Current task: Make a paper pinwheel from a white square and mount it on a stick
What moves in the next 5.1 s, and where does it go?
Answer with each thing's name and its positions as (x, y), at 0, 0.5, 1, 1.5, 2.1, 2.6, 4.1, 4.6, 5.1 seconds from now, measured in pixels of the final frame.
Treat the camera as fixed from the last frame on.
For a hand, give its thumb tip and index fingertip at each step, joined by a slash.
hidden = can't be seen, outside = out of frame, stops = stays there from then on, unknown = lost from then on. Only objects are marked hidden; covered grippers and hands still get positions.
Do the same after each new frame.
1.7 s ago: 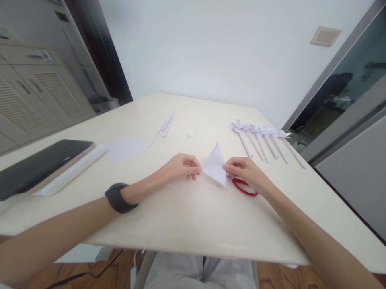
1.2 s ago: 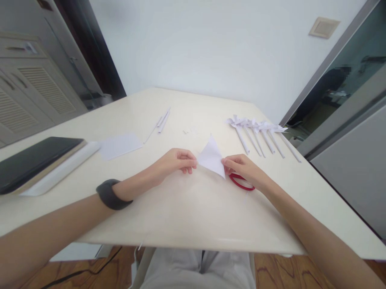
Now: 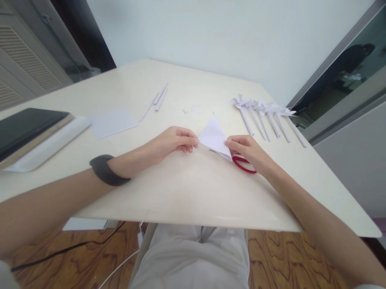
white paper square with diagonal fold: (214, 137) (213, 134) (211, 136) (210, 142) (204, 184) (199, 189) (203, 184) (228, 171) (240, 168)
left hand: (198, 143)/(198, 146) (198, 142)/(197, 146) (199, 148)/(196, 151) (202, 159)/(198, 163) (206, 169)/(202, 177) (206, 176)/(201, 179) (208, 170)/(201, 173) (207, 164)/(199, 167) (199, 162)/(192, 167)
right hand: (226, 143)/(234, 155) (226, 141)/(234, 156) (226, 142)/(235, 152) (226, 142)/(232, 152) (216, 173)/(225, 180) (214, 175)/(229, 177) (209, 170)/(222, 174) (236, 157)/(249, 162) (242, 152)/(257, 157)

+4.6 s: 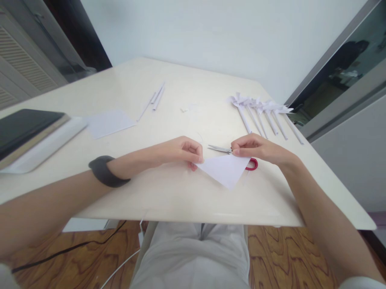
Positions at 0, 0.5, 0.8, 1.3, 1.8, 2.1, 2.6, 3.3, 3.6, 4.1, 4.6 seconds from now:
white paper square with diagonal fold: (226, 169) (238, 165) (218, 177) (201, 183) (201, 182) (200, 182) (201, 178) (214, 185) (215, 178) (216, 176) (231, 154)
left hand: (205, 162)/(197, 165) (198, 160)/(190, 165) (205, 157)/(203, 160) (207, 168)/(201, 171) (205, 168)/(202, 172) (206, 169)/(200, 173) (205, 165)/(201, 169) (210, 176)/(202, 177) (210, 170)/(204, 173) (205, 172)/(203, 175) (201, 167)/(199, 171)
right hand: (233, 154)/(246, 159) (240, 150)/(254, 155) (222, 160)/(237, 165) (209, 169)/(212, 170) (211, 167)/(211, 169) (222, 168)/(224, 170) (229, 151)/(225, 156) (219, 150)/(219, 156) (217, 152)/(216, 153) (215, 159)/(221, 159) (236, 134)/(244, 139)

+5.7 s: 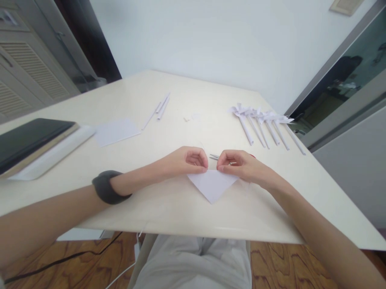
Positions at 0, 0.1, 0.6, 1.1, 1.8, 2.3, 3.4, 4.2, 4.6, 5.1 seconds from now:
white paper square with diagonal fold: (212, 182) (213, 185) (212, 190) (210, 185) (207, 182) (208, 183) (205, 181) (200, 180) (200, 172) (213, 176)
left hand: (208, 170)/(207, 168) (210, 172)/(207, 170) (211, 175)/(209, 172) (207, 171)/(206, 166) (206, 170)/(207, 165) (206, 171)/(205, 166) (204, 169)/(207, 166) (203, 168)/(203, 171) (203, 162)/(201, 165) (203, 170)/(201, 172)
right hand: (220, 169)/(222, 171) (217, 172)/(219, 173) (215, 175)/(216, 178) (216, 173)/(216, 175) (219, 170)/(217, 172) (216, 172)/(215, 174) (222, 170)/(221, 173) (224, 170)/(224, 173) (233, 155)/(233, 161) (235, 159)/(237, 162)

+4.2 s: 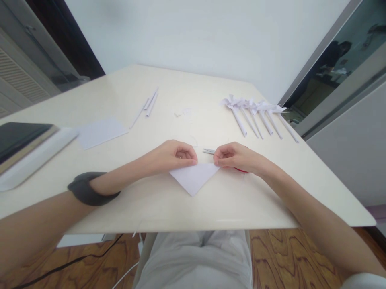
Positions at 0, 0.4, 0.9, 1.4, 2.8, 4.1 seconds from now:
white paper square with diagonal fold: (194, 176) (193, 168) (206, 170) (219, 163) (188, 190) (187, 164)
red-handled scissors: (229, 156) (229, 156) (229, 156) (229, 156) (229, 156) (224, 147)
left hand: (196, 164)/(196, 167) (195, 157)/(193, 160) (196, 165)/(194, 167) (184, 163)/(183, 167) (208, 172)/(209, 177) (194, 149)/(199, 154)
right hand: (217, 164)/(218, 167) (225, 148)/(226, 153) (227, 152)/(229, 155) (241, 146)/(247, 150) (205, 162)/(208, 165) (223, 152)/(223, 147)

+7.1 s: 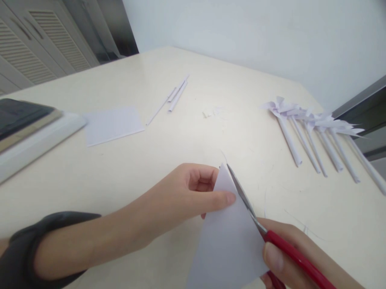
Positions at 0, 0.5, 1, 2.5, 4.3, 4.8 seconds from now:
white paper square with diagonal fold: (227, 241) (226, 241) (226, 238) (235, 247) (236, 238) (216, 231)
red-handled scissors: hidden (268, 240) (267, 238) hidden hidden (274, 180)
left hand: (240, 194)/(231, 205) (237, 198)/(227, 207) (240, 199)/(238, 203) (234, 189)/(214, 216) (232, 190)/(217, 221) (228, 207)/(231, 202)

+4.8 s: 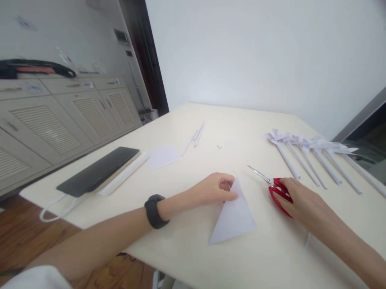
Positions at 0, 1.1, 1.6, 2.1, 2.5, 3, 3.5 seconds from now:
white paper square with diagonal fold: (234, 215) (240, 209) (244, 213) (243, 209) (256, 192) (261, 195) (248, 186)
red-handled scissors: (276, 188) (269, 195) (280, 209) stops
left hand: (240, 198)/(242, 197) (242, 190)/(244, 190) (245, 194)/(248, 193) (246, 193)/(248, 189) (248, 193)/(249, 177) (251, 214)/(254, 186) (245, 193)/(247, 178)
right hand: (274, 193)/(277, 190) (273, 196)/(271, 192) (262, 200)/(261, 210) (257, 210)/(264, 221) (267, 193)/(282, 209) (269, 191)/(280, 207) (269, 193)/(281, 206)

